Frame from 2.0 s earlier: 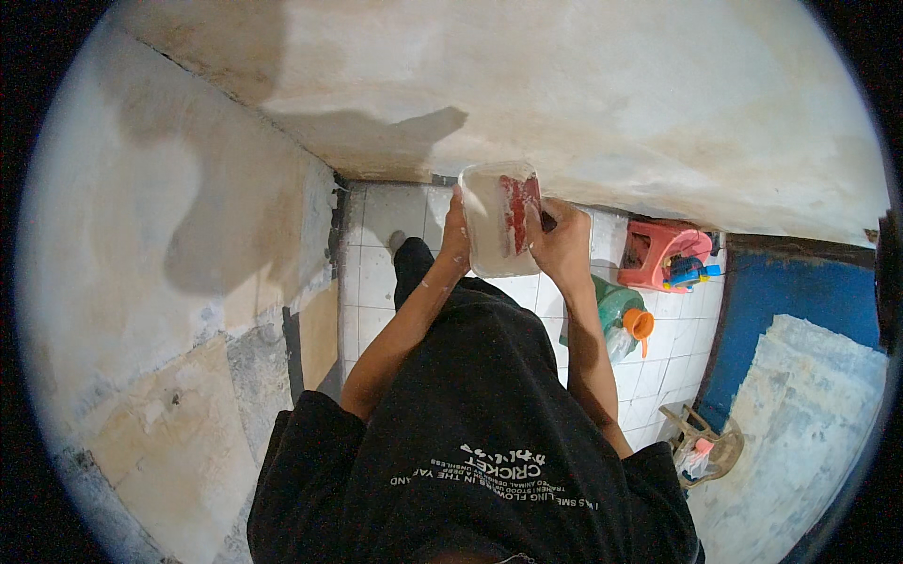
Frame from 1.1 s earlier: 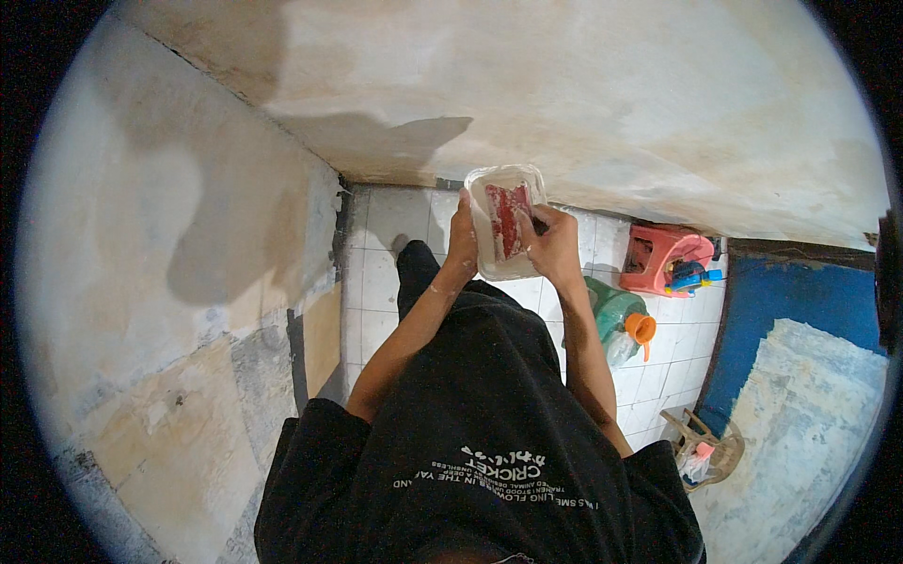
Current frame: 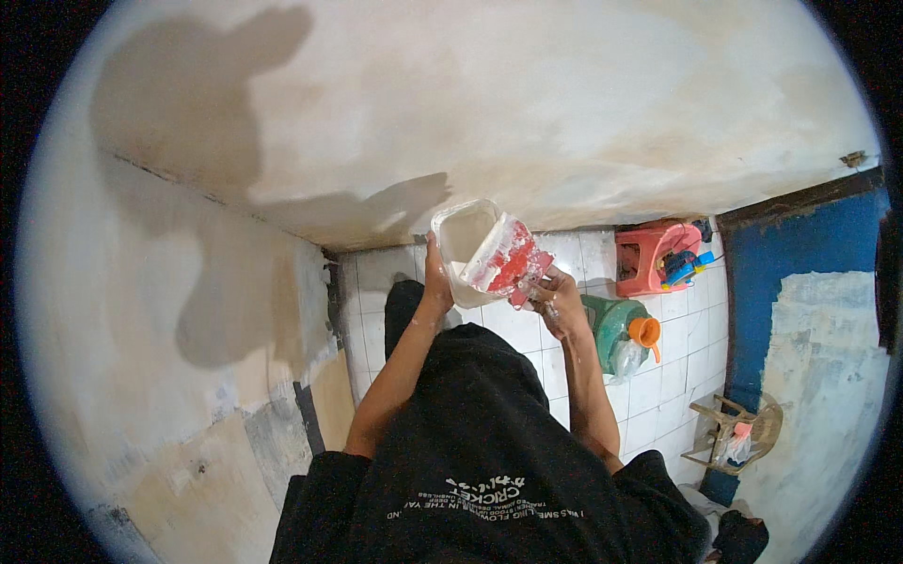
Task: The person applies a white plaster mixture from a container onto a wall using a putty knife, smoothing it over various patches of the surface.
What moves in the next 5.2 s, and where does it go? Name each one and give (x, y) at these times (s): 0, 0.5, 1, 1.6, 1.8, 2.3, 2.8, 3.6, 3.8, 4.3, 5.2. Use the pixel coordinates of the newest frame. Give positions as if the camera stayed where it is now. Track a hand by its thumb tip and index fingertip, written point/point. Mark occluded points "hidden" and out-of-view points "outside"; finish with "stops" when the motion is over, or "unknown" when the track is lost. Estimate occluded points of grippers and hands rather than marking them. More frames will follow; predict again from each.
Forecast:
white plastic plaster container: (471, 252) (471, 249) (421, 272) (392, 295) (382, 301) (386, 295) (376, 309) (371, 307) stops
red putty knife: (511, 259) (509, 259) (512, 212) (523, 208) (515, 178) (514, 203) (530, 200) (520, 199) (519, 186) (520, 200) (539, 172)
left hand: (429, 231)/(460, 223) (434, 227)/(473, 218) (379, 258)/(405, 245) (349, 292)/(364, 276) (332, 301)/(358, 280) (343, 291)/(359, 273) (335, 310)/(349, 291) (328, 304)/(343, 286) (321, 309)/(337, 290) (326, 298)/(344, 280) (324, 304)/(338, 285)
right hand: (524, 280)/(523, 266) (526, 272)/(516, 266) (528, 209)/(517, 204) (532, 201)/(522, 197) (524, 170)/(512, 169) (521, 195)/(513, 193) (542, 199)/(532, 195) (531, 198)/(522, 196) (533, 180)/(522, 176) (525, 197)/(520, 192) (553, 175)/(540, 169)

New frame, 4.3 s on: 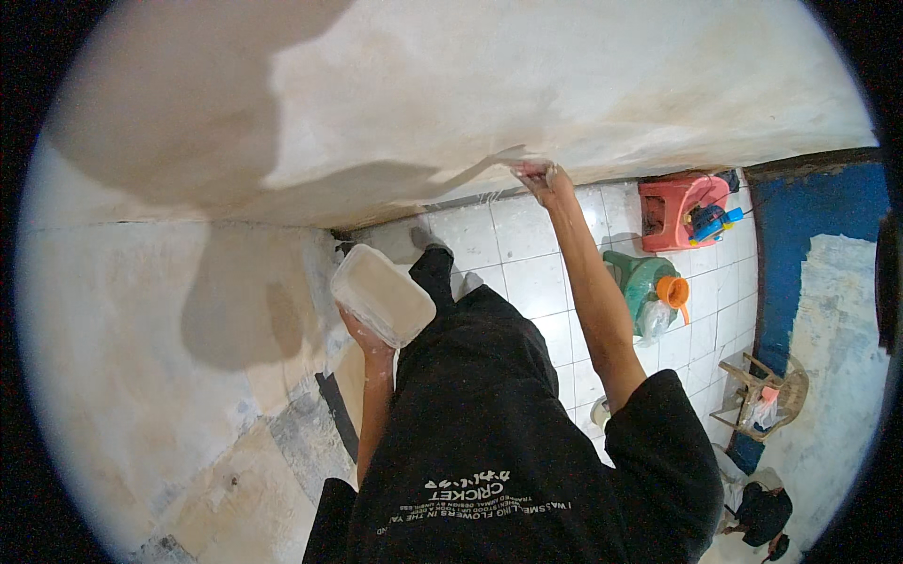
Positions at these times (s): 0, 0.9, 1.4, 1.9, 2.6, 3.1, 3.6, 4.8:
white plastic plaster container: (382, 296) (380, 302) (380, 299) (380, 299) (366, 299) (358, 298) (359, 295) (367, 307)
red putty knife: (529, 168) (542, 141) (534, 144) (532, 148) (565, 146) (560, 149) (589, 158) (562, 171)
left hand: (338, 303)/(354, 279) (336, 310)/(349, 285) (336, 307)/(349, 283) (337, 307)/(350, 285) (326, 306)/(342, 283) (313, 304)/(327, 279) (318, 302)/(332, 278) (326, 313)/(339, 290)
right hand: (535, 164)/(529, 159) (558, 142)/(543, 138) (547, 137)/(535, 140) (539, 145)/(529, 141) (579, 159)/(572, 152) (570, 142)/(561, 139) (598, 155)/(591, 150) (571, 164)/(564, 161)

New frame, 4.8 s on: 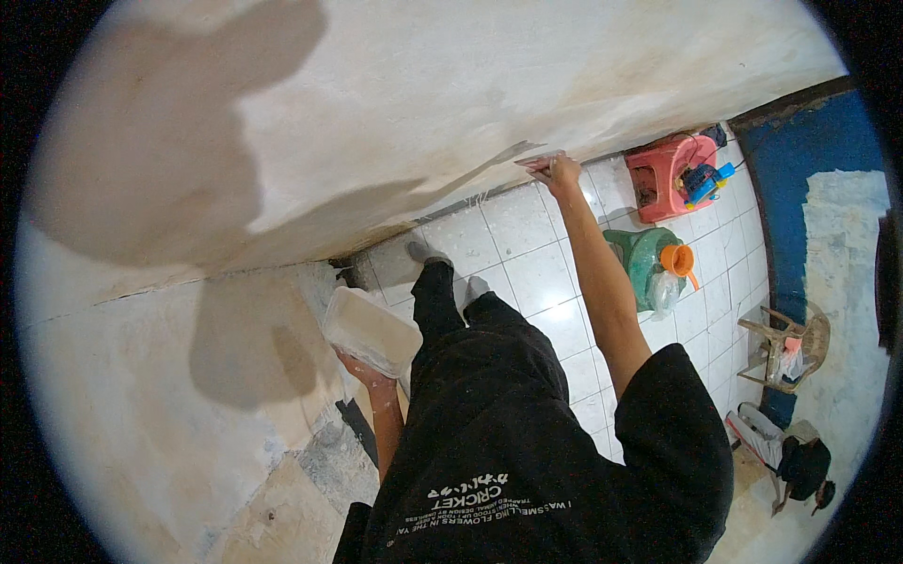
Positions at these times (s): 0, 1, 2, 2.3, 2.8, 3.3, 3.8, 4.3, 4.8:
white plastic plaster container: (372, 333) (381, 335) (429, 364) (486, 356) (544, 346) (592, 257) (581, 222) (545, 236) (533, 261)
red putty knife: (540, 164) (539, 124) (648, 237) (623, 350) (571, 360) (611, 255) (624, 207) (620, 121) (644, 118)
left hand: (334, 346)/(343, 321) (342, 349)/(353, 323) (386, 375)/(404, 342) (433, 366)/(455, 329) (494, 344)/(533, 312) (545, 248)/(575, 225) (535, 216)/(559, 192) (501, 237)/(515, 210) (492, 268)/(497, 241)
right hand: (547, 155)/(541, 154) (565, 138)/(554, 131) (649, 282)/(654, 271) (658, 369)/(650, 354) (594, 357)/(591, 339) (633, 247)/(630, 234) (651, 217)/(637, 200) (621, 114)/(614, 112) (649, 104)/(634, 106)

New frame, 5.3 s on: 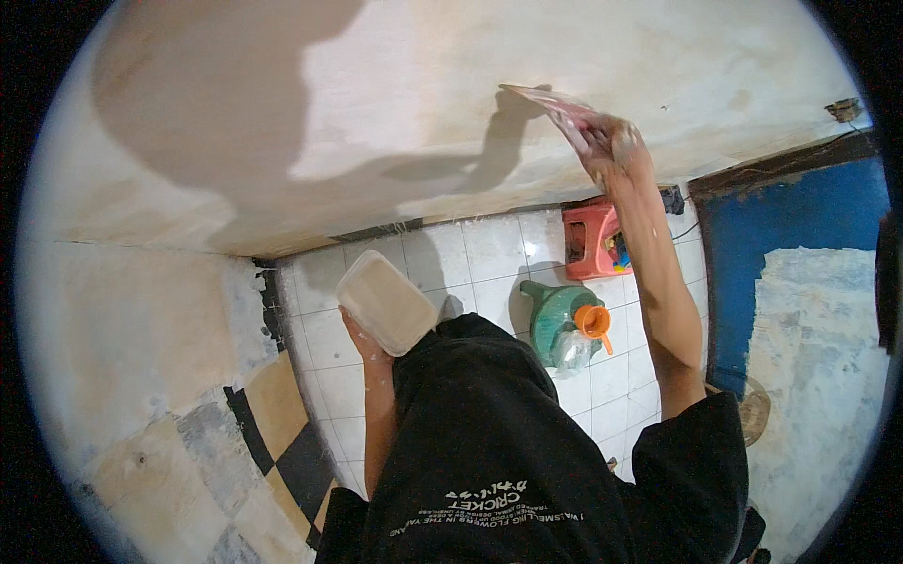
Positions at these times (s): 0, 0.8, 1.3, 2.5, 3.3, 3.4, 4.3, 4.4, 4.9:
white plastic plaster container: (387, 303) (406, 288) (408, 287) (483, 282) (452, 281) (430, 288) (404, 302) (393, 308) (371, 321)
red putty knife: (555, 103) (587, 161) (745, 58) (498, 280) (517, 277) (525, 263) (566, 176) (515, 167) (521, 164)
left hand: (350, 303)/(363, 283) (357, 284)/(378, 262) (365, 274)/(388, 253) (433, 261)/(470, 252) (398, 261)/(437, 248) (381, 270)/(417, 252) (360, 303)/(378, 281) (350, 310)/(367, 287) (337, 327)/(349, 305)
right hand: (581, 125)/(568, 118) (593, 150)/(582, 145) (755, 111)/(741, 86) (519, 279)/(518, 266) (539, 293)/(535, 277) (537, 277)/(536, 263) (548, 179)/(554, 173) (482, 177)/(490, 170) (522, 166)/(518, 163)

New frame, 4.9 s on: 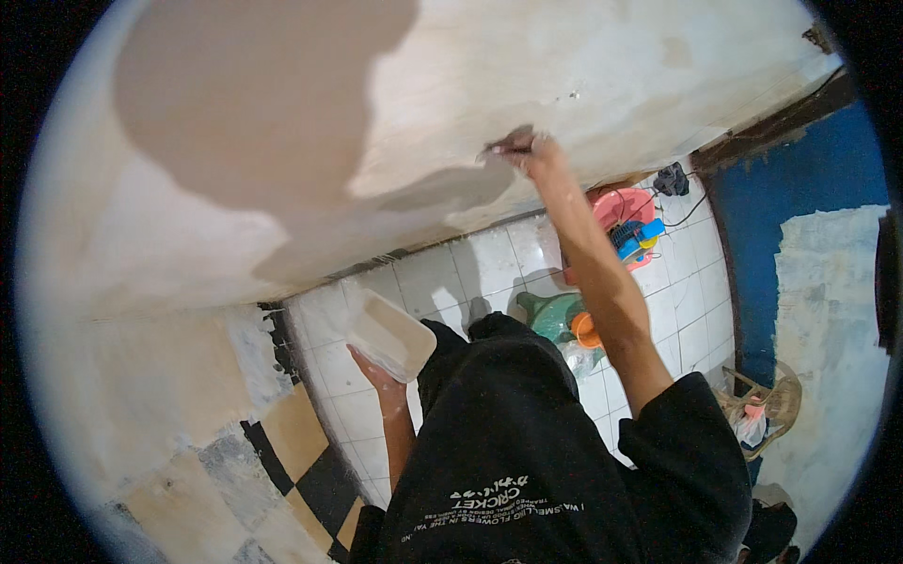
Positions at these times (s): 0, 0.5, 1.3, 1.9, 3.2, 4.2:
white plastic plaster container: (387, 334) (398, 317) (394, 312) (405, 308) (475, 235) (484, 218)
red putty knife: (511, 148) (653, 43) (557, 30) (554, 48) (488, 217) (542, 177)
left hand: (351, 344)/(362, 320) (361, 322)/(366, 303) (352, 315)/(367, 291) (360, 306)/(377, 285) (423, 227)/(458, 209) (432, 197)/(465, 186)
right hand: (512, 150)/(508, 148) (629, 68)/(633, 29) (520, 77)/(527, 64) (519, 89)/(520, 84) (502, 218)/(499, 201) (570, 187)/(559, 174)

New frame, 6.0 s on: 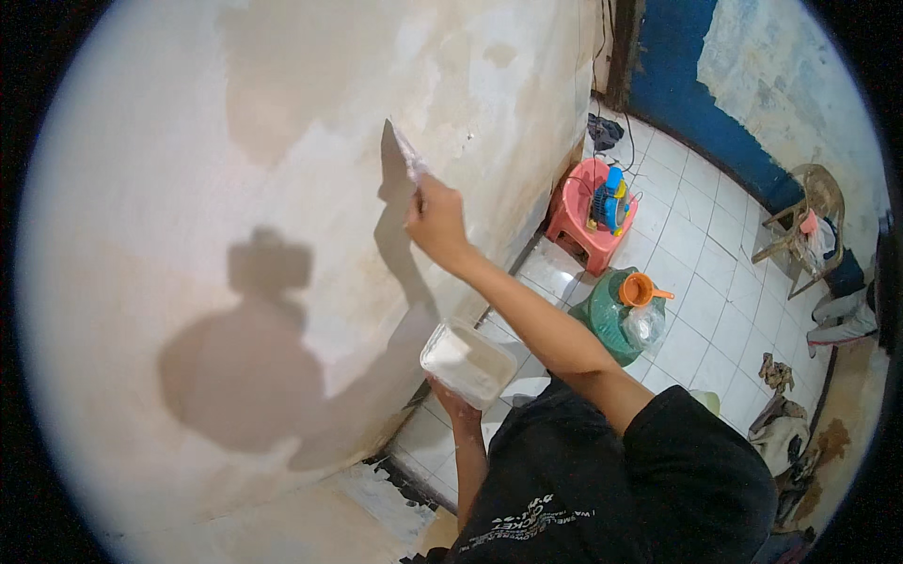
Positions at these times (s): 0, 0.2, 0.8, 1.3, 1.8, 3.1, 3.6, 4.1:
white plastic plaster container: (468, 364) (463, 367) (474, 364) (471, 355) (465, 348) (476, 295) (477, 293) (485, 294)
red putty knife: (409, 157) (466, 104) (462, 123) (422, 168) (489, 163) (461, 298) (456, 306) (457, 305)
left hand: (438, 367)/(440, 349) (439, 373)/(437, 351) (438, 370)/(443, 348) (437, 366)/(443, 344) (424, 365)/(435, 341) (457, 340)/(457, 312) (460, 334)/(458, 310) (464, 333)/(462, 310)
right hand: (414, 188)/(413, 185) (467, 138)/(470, 129) (463, 147)/(461, 133) (441, 199)/(438, 185) (495, 184)/(492, 175) (488, 310)/(457, 295) (478, 321)/(457, 298) (473, 318)/(463, 303)

